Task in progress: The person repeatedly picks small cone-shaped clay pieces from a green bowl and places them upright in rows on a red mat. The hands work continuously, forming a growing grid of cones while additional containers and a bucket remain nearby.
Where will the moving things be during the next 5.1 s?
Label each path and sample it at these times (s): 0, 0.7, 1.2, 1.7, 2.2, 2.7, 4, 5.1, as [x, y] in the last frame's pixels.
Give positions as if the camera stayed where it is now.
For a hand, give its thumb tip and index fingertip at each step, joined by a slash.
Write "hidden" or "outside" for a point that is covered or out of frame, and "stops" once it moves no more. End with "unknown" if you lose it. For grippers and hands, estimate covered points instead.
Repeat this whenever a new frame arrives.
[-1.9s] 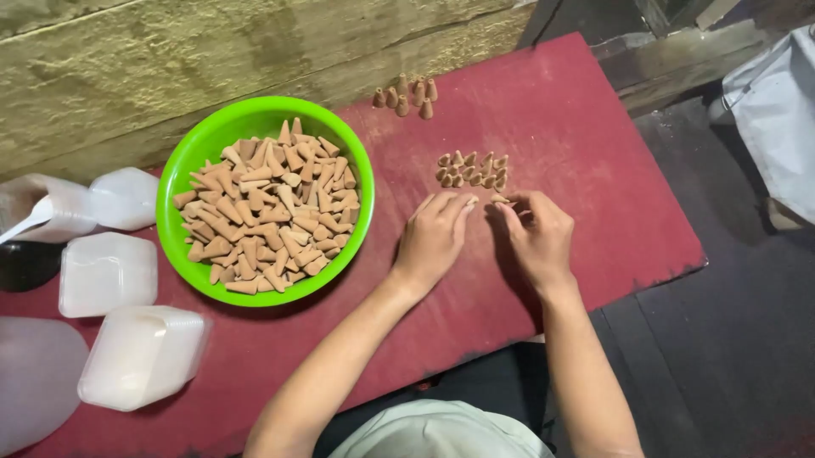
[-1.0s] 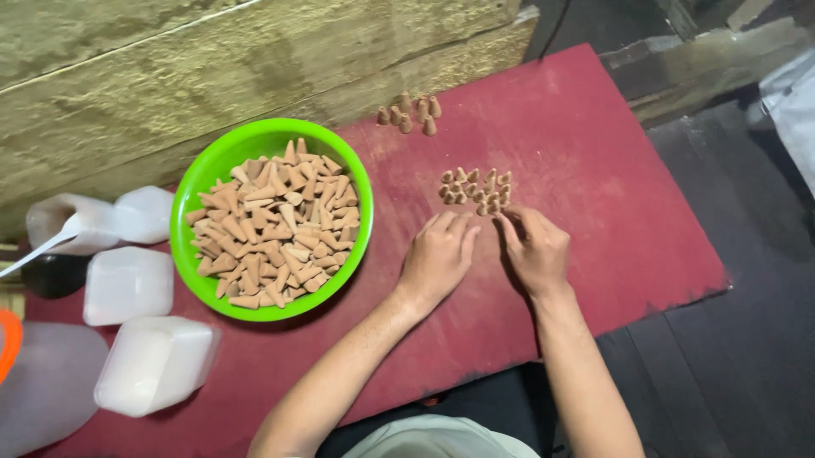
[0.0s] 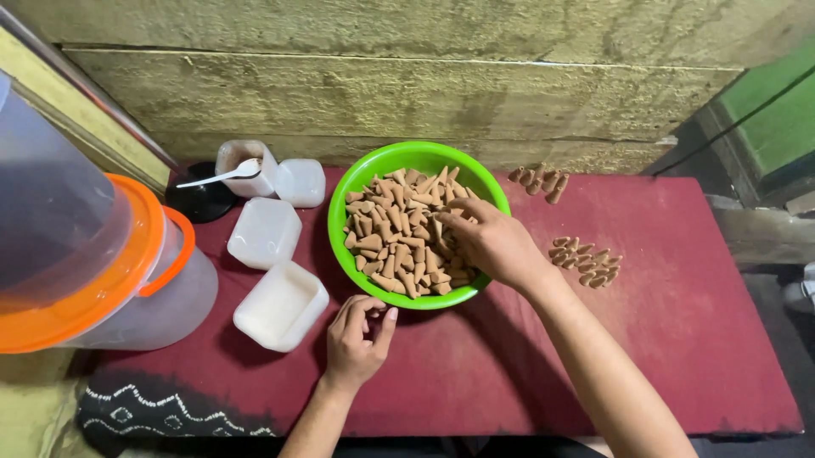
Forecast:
tan clay cone: hidden [462, 247] [450, 317] [542, 323] [581, 274] stops
tan clay cone: hidden hidden hidden [574, 342] [608, 320] [608, 326] [568, 281] hidden
left hand: [391, 311]/[381, 309] [391, 312]/[387, 310] [451, 324]/[454, 316] [539, 333]/[548, 325] [585, 273]/[589, 266] [583, 280]/[589, 270] [424, 339]/[428, 327] [417, 331]/[419, 318]
right hand: [462, 232]/[440, 214] [462, 256]/[456, 235] [470, 330]/[448, 298] [580, 346]/[580, 335] [622, 328]/[627, 322] [621, 330]/[627, 322] [572, 292]/[583, 306] [590, 277]/[591, 272]

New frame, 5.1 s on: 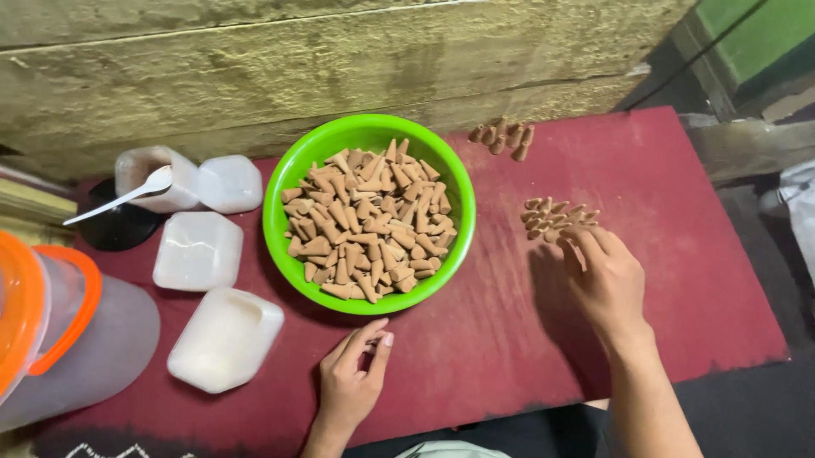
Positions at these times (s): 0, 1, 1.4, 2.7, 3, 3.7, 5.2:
tan clay cone: hidden hidden [482, 232] [530, 295] [548, 288] [596, 284] [602, 238]
tan clay cone: hidden hidden hidden hidden [456, 202] [544, 276] [551, 226]
left hand: [386, 337]/[387, 322] [350, 333]/[350, 324] [384, 320]/[386, 316] [413, 215]/[409, 212] [440, 214]/[443, 207] [529, 280]/[535, 277] [535, 235]/[542, 210]
right hand: [567, 243]/[567, 238] [403, 254]/[402, 246] [480, 239]/[476, 226] [524, 298]/[524, 287] [547, 290]/[548, 278] [595, 291]/[599, 281] [604, 245]/[613, 231]

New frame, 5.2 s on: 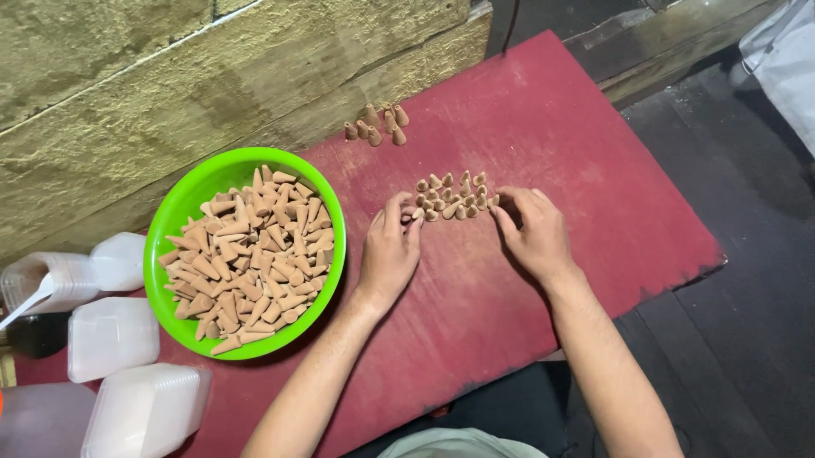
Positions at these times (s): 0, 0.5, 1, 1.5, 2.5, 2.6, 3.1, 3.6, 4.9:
left hand: [418, 221]/[411, 197] [420, 223]/[421, 210] [446, 211]/[455, 208] [443, 210]/[442, 210] [403, 279]/[409, 270] [366, 311]/[371, 301] [231, 403]/[231, 399] [219, 406]/[220, 398] [224, 401]/[221, 392]
right hand: [494, 209]/[496, 193] [496, 213]/[497, 192] [496, 215]/[497, 191] [496, 214]/[498, 190] [502, 212]/[498, 192] [505, 215]/[497, 196] [420, 256]/[406, 250] [281, 239]/[280, 227] [302, 239]/[294, 239]

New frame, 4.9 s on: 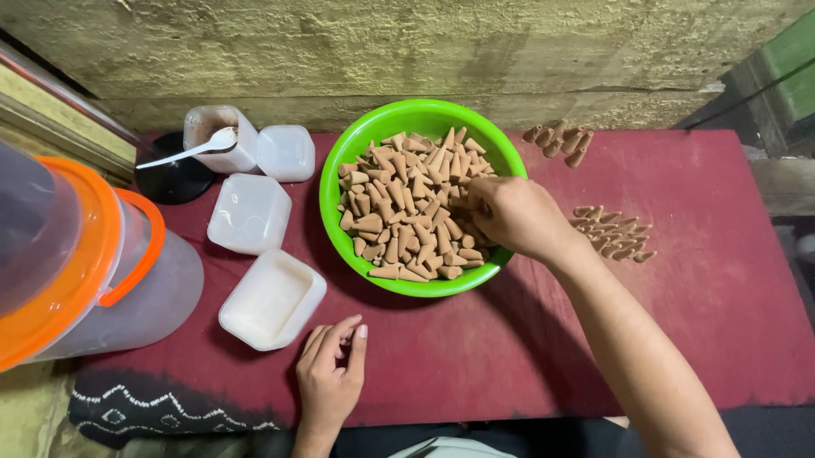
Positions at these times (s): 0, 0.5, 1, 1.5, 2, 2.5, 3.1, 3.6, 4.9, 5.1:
tan clay cone: hidden hidden hidden [501, 274] [515, 353] [557, 334] [581, 328] [575, 214] [566, 216] [566, 216]
tan clay cone: hidden hidden hidden [519, 266] [535, 354] [587, 356] [606, 343] [699, 251] [658, 243] [652, 248]
left hand: [361, 329]/[360, 320] [361, 329]/[357, 318] [360, 330]/[356, 319] [368, 334]/[369, 325] [544, 364]/[547, 346] [575, 348]/[567, 330] [613, 338]/[620, 329] [600, 214]/[606, 203] [572, 268]/[579, 248] [563, 310]/[564, 286]
right hand: [488, 214]/[485, 211] [461, 208]/[442, 198] [475, 203]/[453, 191] [516, 282]/[536, 268] [536, 365]/[553, 364] [597, 356]/[605, 337] [625, 344]/[629, 329] [710, 252]/[718, 245] [671, 254]/[683, 228] [659, 254]/[673, 224]

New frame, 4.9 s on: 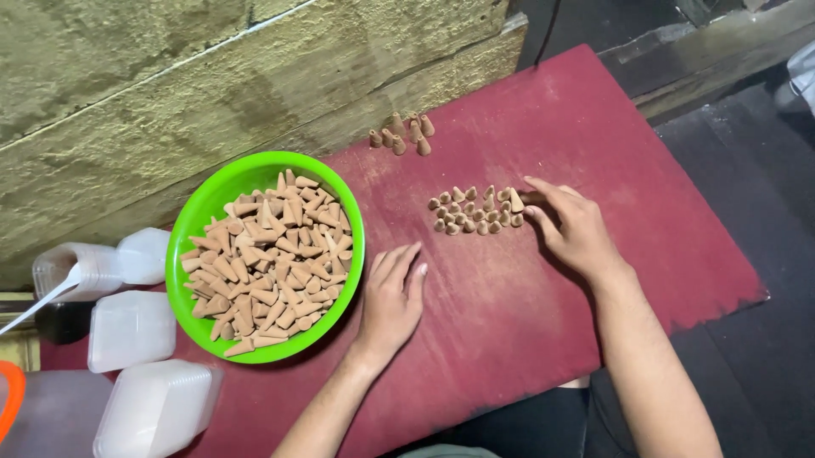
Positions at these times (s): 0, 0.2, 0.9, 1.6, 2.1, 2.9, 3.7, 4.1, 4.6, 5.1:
tan clay cone: hidden hidden hidden [327, 238] [384, 216] hidden [516, 190] [516, 190] hidden hidden
left hand: [421, 266]/[421, 243] [412, 317]/[409, 291] [267, 308]/[266, 294] [323, 247]/[325, 232] [374, 216]/[377, 212] [516, 195]/[516, 184] [401, 166]/[408, 162] [230, 198]/[239, 188] [254, 210]/[257, 199] [294, 263]/[296, 258]
right hand: [527, 210]/[522, 180] [520, 212]/[519, 178] [526, 218]/[523, 179] [537, 207]/[525, 174] [541, 199]/[534, 172] [554, 191]/[552, 167] [537, 206]/[528, 167] [531, 206]/[524, 169] stops

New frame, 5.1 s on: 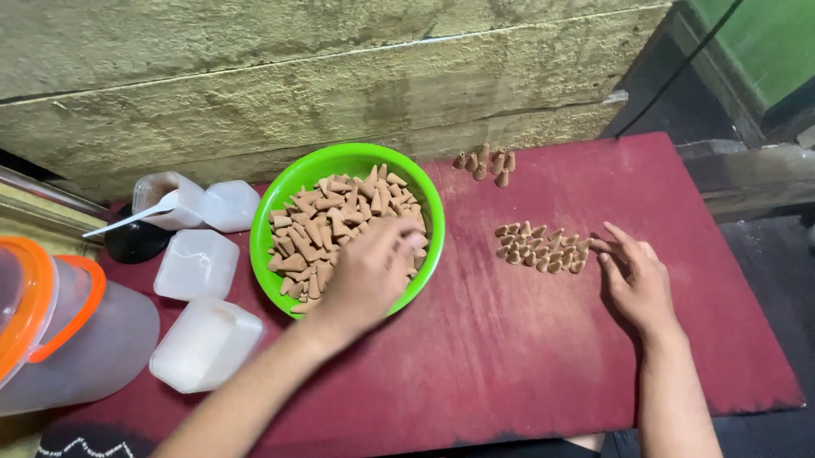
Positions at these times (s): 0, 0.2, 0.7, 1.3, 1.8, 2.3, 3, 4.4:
tan clay cone: [419, 240] [430, 254] [454, 284] [462, 289] [484, 309] [499, 255] [505, 245] hidden
left hand: [418, 240]/[422, 235] [471, 321]/[479, 320] [451, 282]/[451, 295] [458, 293]/[472, 278] [488, 322]/[484, 306] [470, 291]/[463, 278] [470, 292]/[471, 280] [307, 334]/[295, 313]
right hand: [603, 256]/[604, 223] [601, 256]/[604, 223] [605, 257]/[607, 226] [638, 245]/[635, 228] [500, 315]/[497, 303] [508, 267]/[506, 259] [510, 244]/[508, 235] [352, 224]/[349, 212]

